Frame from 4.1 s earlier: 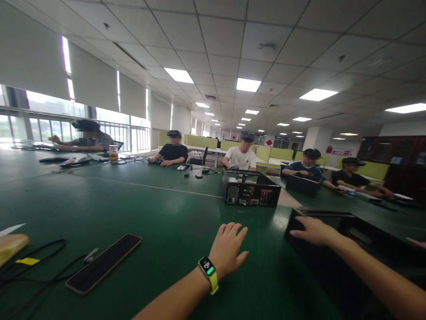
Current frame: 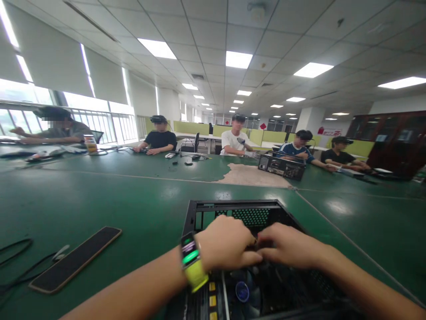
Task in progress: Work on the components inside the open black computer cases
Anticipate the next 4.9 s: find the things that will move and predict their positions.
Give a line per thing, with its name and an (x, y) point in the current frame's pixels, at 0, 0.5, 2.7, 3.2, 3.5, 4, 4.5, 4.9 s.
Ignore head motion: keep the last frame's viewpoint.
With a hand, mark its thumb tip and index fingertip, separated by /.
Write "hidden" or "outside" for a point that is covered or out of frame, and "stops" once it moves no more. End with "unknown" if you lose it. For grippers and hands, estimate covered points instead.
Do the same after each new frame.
black computer case with yellow-labelled power supply: (250, 267) (241, 214) (233, 163) stops
black computer case with mesh panel and red card: hidden hidden (299, 241) (299, 241) (299, 241) (300, 240) (231, 291) (228, 287)
left hand: (256, 264)/(245, 254) (203, 234)/(208, 220) (275, 301)/(265, 289) outside/(276, 319) outside/(268, 319) (215, 264)/(216, 264) (253, 211)/(249, 212) (221, 260)/(223, 252)
right hand: (264, 261)/(260, 259) (244, 225)/(245, 215) unknown

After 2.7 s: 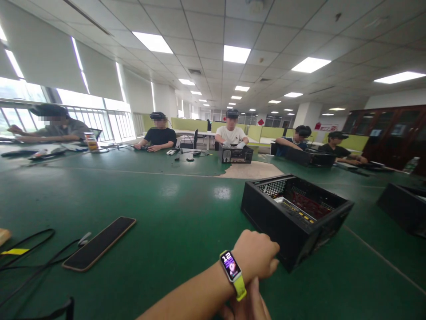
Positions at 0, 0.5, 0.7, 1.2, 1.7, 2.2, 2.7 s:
black computer case with mesh panel and red card: (296, 218) (296, 218) (296, 218) (298, 219) (241, 259) (237, 259) (238, 262)
left hand: (278, 263)/(270, 255) (289, 288)/(279, 276) (280, 285)/(272, 276) (228, 237)/(228, 238) (259, 194)/(254, 195) (230, 236)/(231, 231) (236, 236)/(240, 246)

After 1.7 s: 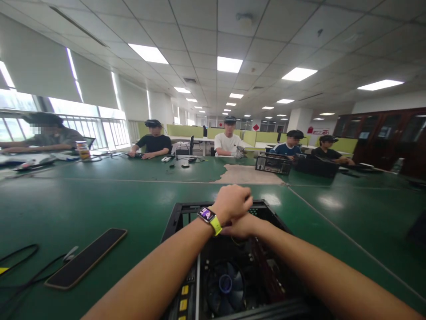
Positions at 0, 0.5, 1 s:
left hand: (248, 199)/(245, 201) (223, 244)/(224, 238) (228, 244)/(232, 254)
right hand: (221, 236)/(222, 235) (249, 242)/(244, 232) (253, 238)/(251, 241)

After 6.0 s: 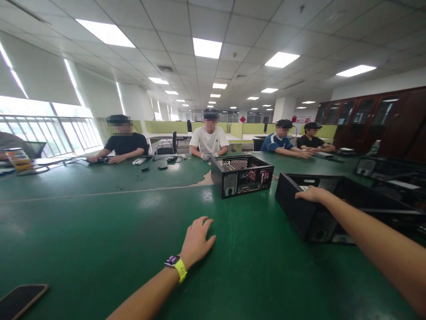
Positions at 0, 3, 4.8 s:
black computer case with drive cage and red card: (385, 171) (385, 171) (246, 294)
black computer case with teal fan: (329, 209) (203, 314) (186, 170)
left hand: (213, 236)/(213, 220) outside/(162, 293) outside
right hand: (296, 194)/(309, 188) (230, 295)/(221, 269) outside

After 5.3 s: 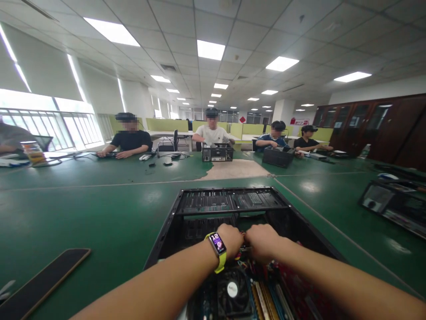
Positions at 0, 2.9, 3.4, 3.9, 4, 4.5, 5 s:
black computer case with drive cage and red card: (243, 253) (211, 163) stops
black computer case with yellow-labelled power supply: (396, 204) (396, 204) (349, 203) (282, 242) (268, 260) (235, 292) (228, 274)
right hand: (252, 251)/(250, 247) (319, 213)/(323, 203) (348, 220)/(356, 208) (280, 260)/(290, 254) (269, 288)/(281, 278) (244, 295)/(248, 300) (236, 270)/(243, 258)

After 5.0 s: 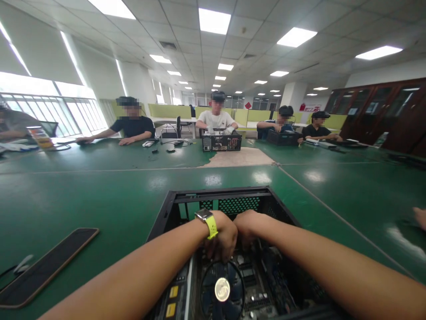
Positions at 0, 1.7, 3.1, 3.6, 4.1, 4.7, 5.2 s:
black computer case with yellow-labelled power supply: (230, 262) outside hidden hidden (217, 212) (204, 144) (204, 144)
right hand: (238, 256)/(245, 245) outside/(270, 312) unknown

